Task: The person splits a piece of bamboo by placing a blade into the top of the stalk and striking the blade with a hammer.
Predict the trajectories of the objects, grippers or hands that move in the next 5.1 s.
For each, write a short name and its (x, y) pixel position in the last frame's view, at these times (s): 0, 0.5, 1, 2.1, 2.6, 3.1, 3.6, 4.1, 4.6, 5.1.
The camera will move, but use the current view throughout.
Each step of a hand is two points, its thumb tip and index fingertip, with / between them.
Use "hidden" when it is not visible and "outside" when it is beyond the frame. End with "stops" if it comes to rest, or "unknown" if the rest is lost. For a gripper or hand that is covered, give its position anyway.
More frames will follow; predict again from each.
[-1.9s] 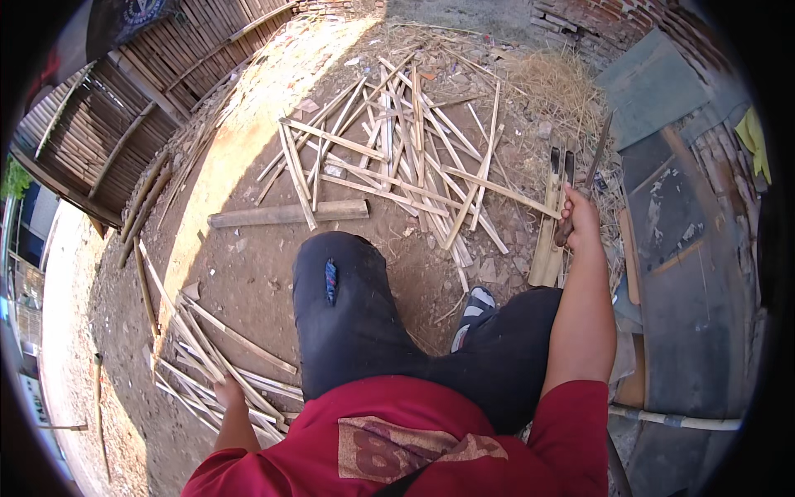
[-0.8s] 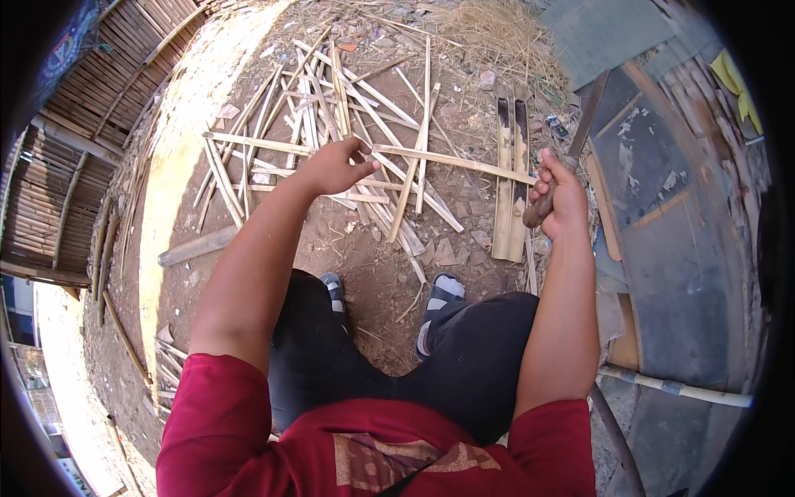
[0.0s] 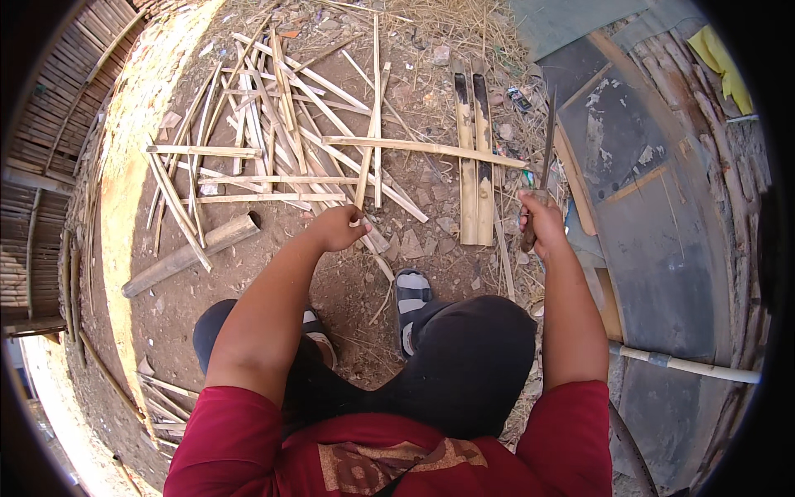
machete with wooden handle: (544, 174) (472, 244) (482, 223) hidden (567, 266) (574, 273) (581, 281) (627, 223) outside (137, 57)
thick hollow bamboo stalk: (191, 253) (191, 253) (191, 253) (191, 253) (191, 253) (192, 264) (141, 225) (120, 167) (159, 206) (145, 196)
left hand: (370, 231)/(357, 219) (300, 251)/(295, 228) (307, 248)/(303, 234) (216, 350)/(215, 352) (246, 250)/(233, 227) (244, 250)/(240, 230) (177, 189)/(151, 165) (86, 126)/(68, 131) (185, 127)/(119, 122) (164, 144)/(99, 110)
right hand: (520, 193)/(525, 199) (460, 253)/(466, 253) (465, 247)/(472, 249) (521, 286)/(524, 286) (561, 318)/(563, 318) (567, 342)/(568, 342) (571, 316)/(571, 313) (605, 274)/(605, 266) (607, 223)/(583, 122) (174, 199)/(251, 136)

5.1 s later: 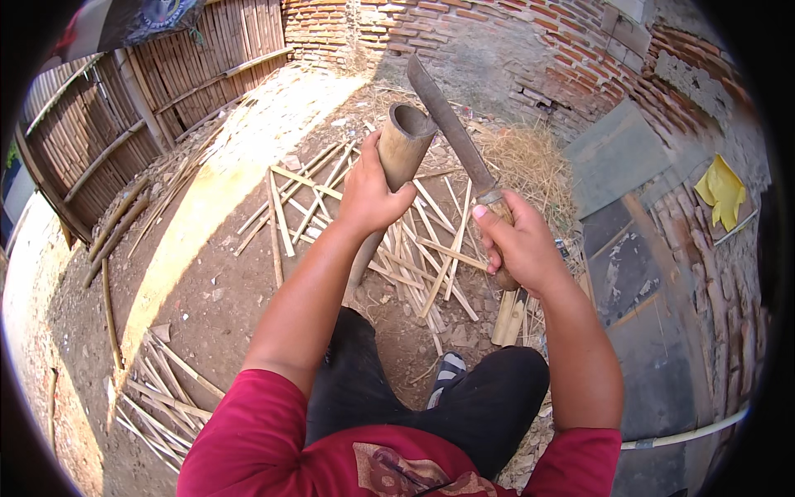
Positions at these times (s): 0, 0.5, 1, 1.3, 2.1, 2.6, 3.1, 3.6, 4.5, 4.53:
machete with wooden handle: (466, 152) (457, 152) (485, 147) (482, 149) (408, 156) (395, 156) (353, 155) (332, 138) (328, 124) (330, 126)
thick hollow bamboo stalk: (385, 199) (391, 203) (417, 205) (410, 210) (373, 215) (367, 222) (367, 222) (374, 213) (365, 211) (366, 212)
left hand: (411, 183)/(373, 133) (418, 185)/(377, 134) (446, 182)/(400, 131) (437, 182)/(390, 127) (382, 182)/(334, 136) (407, 293)/(367, 236) (342, 263)/(319, 202) (301, 210)/(268, 179) (291, 181)/(264, 169) (291, 183)/(264, 170)
right hand: (477, 208)/(480, 207) (473, 209)/(478, 206) (499, 197)/(511, 195) (497, 196)/(504, 187) (428, 198)/(451, 161) (397, 198)/(436, 170) (327, 213)/(387, 177) (353, 209)/(383, 166) (341, 208)/(388, 171) (342, 207)/(388, 170)

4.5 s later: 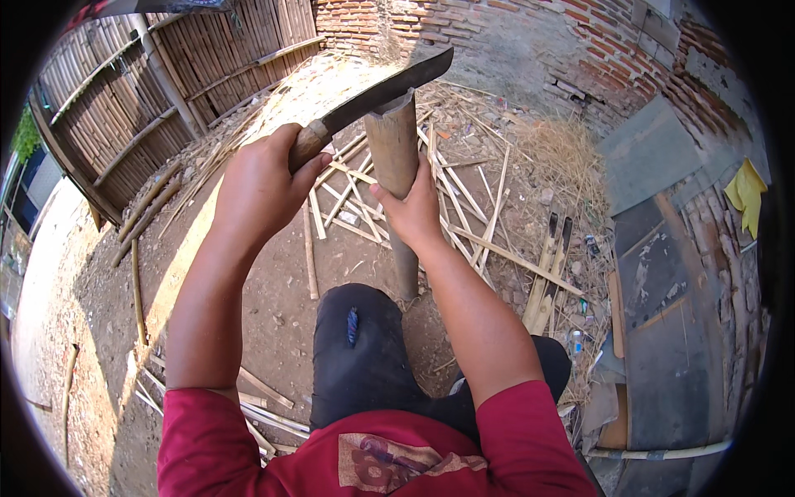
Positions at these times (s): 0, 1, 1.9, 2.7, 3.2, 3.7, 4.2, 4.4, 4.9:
machete with wooden handle: (363, 106) (307, 68) (365, 97) (420, 106) (424, 113) stops
thick hollow bamboo stalk: (399, 193) (382, 204) (433, 206) (445, 208) (442, 215) stops
ball-peen hammer: hidden (508, 475) (528, 462) (567, 98) (600, 75) (614, 78) (561, 114) (623, 75) (561, 115)
left hand: (324, 160)/(297, 147) (236, 121)/(232, 97) (290, 144)/(291, 119) (323, 133)/(325, 120) (326, 136)/(325, 127) (331, 140)/(328, 133) (335, 147)/(328, 138) stops
right hand: (375, 188)/(422, 153) (538, 439)/(545, 441) (522, 476)/(531, 475) (604, 137)/(599, 153) (619, 126)/(609, 153) (617, 137)/(605, 165) (605, 147)/(597, 178) (626, 135)/(611, 165) (589, 150)/(586, 180)

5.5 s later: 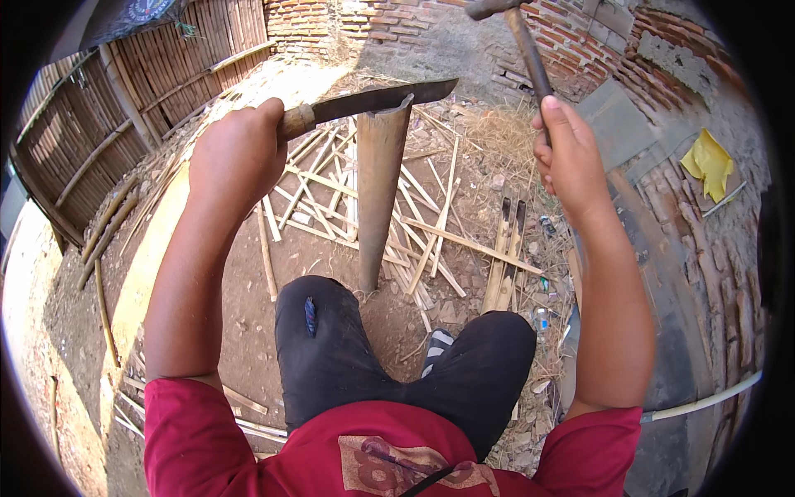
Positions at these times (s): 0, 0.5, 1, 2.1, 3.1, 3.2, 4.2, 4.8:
machete with wooden handle: (358, 103) (350, 104) (352, 101) (349, 104) (342, 101) (342, 102) (338, 102) (334, 82)
thick hollow bamboo stalk: (376, 195) (371, 196) (370, 193) (369, 196) (366, 192) (365, 194) (362, 194) (361, 183)
ball-peen hammer: (529, 56) (486, 83) (541, 42) (530, 46) (531, 48) (537, 45) (517, 57) (514, 139)
left hand: (272, 134)/(264, 131) (268, 131)/(259, 129) (268, 130)/(258, 129) (264, 131)/(253, 131) (257, 126)/(248, 124) (257, 127)/(248, 126) (254, 123)/(244, 123) (263, 94)/(256, 87)
right hand: (542, 102)/(532, 131) (522, 112)/(520, 143) (549, 84)/(535, 117) (532, 100)/(521, 130) (543, 93)/(532, 125) (552, 83)/(538, 113) (527, 100)/(515, 129) (528, 175)/(510, 194)

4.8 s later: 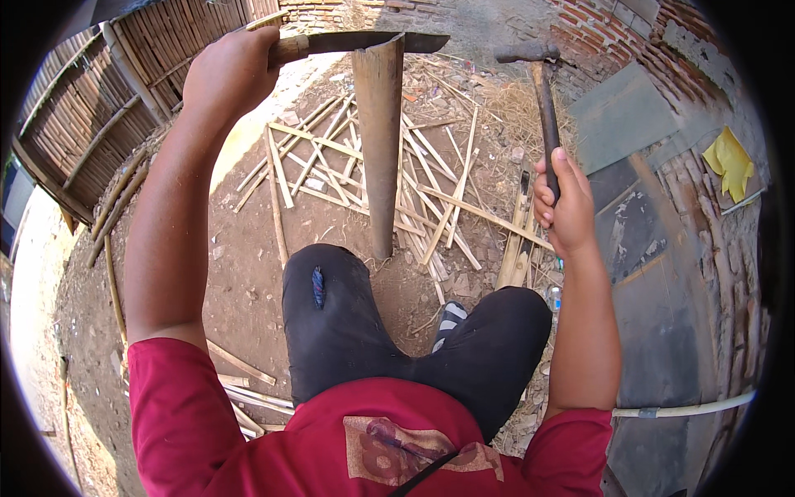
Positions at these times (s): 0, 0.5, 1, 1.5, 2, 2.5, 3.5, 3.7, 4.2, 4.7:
machete with wooden handle: (352, 41) (371, 41) (387, 50) (385, 52) (382, 54) (381, 53) (367, 53) stops
thick hollow bamboo stalk: (380, 147) (394, 145) (398, 160) (395, 161) (390, 162) (390, 160) (382, 160) stops
ball-peen hammer: (545, 109) (560, 129) (496, 33) outside (421, 55) (477, 6) (447, 8) (446, 7) (435, 17) outside
left hand: (274, 54)/(267, 47) (291, 51)/(282, 40) (313, 75)/(289, 62) (310, 82)/(289, 68) (302, 79)/(282, 70) (303, 81)/(285, 70) (289, 80)/(276, 71) (288, 81)/(275, 72) (280, 83)/(270, 76) (278, 83)/(271, 77)
right hand: (559, 148)/(539, 166) (571, 167)/(551, 184) (534, 92)/(508, 121) (557, 66)/(528, 88) (477, 88)/(476, 124) (501, 70)/(492, 105) (493, 53)/(491, 96) (480, 60)/(480, 98) (481, 59)/(484, 95) (491, 39)/(486, 80)

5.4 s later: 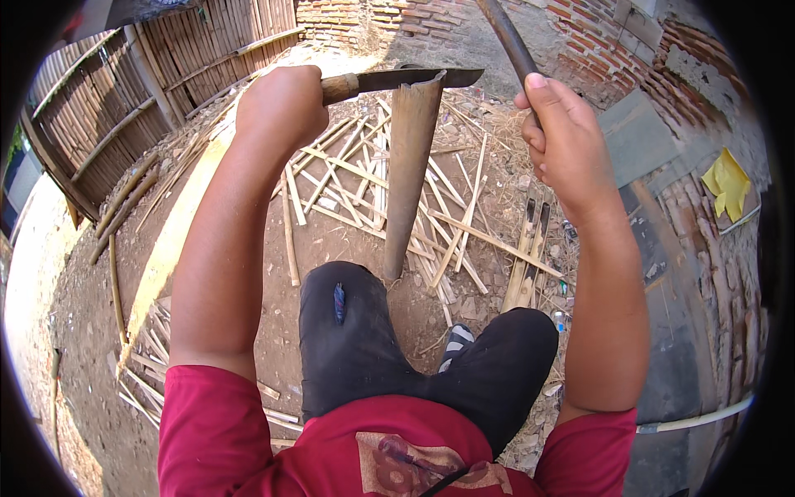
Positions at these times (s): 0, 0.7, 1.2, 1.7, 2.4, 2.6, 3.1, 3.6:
ball-peen hammer: (508, 35) (484, 48) (480, 39) (575, 44) (511, 83) (571, 52) (507, 91) (549, 72)
left hand: (313, 104)/(305, 98) (320, 106)/(313, 99) (318, 111)/(310, 103) (326, 118)/(316, 104) (331, 108)/(321, 101) (331, 110)/(321, 100) (322, 109)/(316, 104) (326, 113)/(318, 110)
right hand: (520, 91)/(513, 125) (514, 102)/(509, 136) (498, 103)/(500, 135) (590, 87)/(575, 115) (548, 116)/(547, 140) (575, 96)/(565, 122) (551, 115)/(545, 140) (571, 112)/(562, 137)

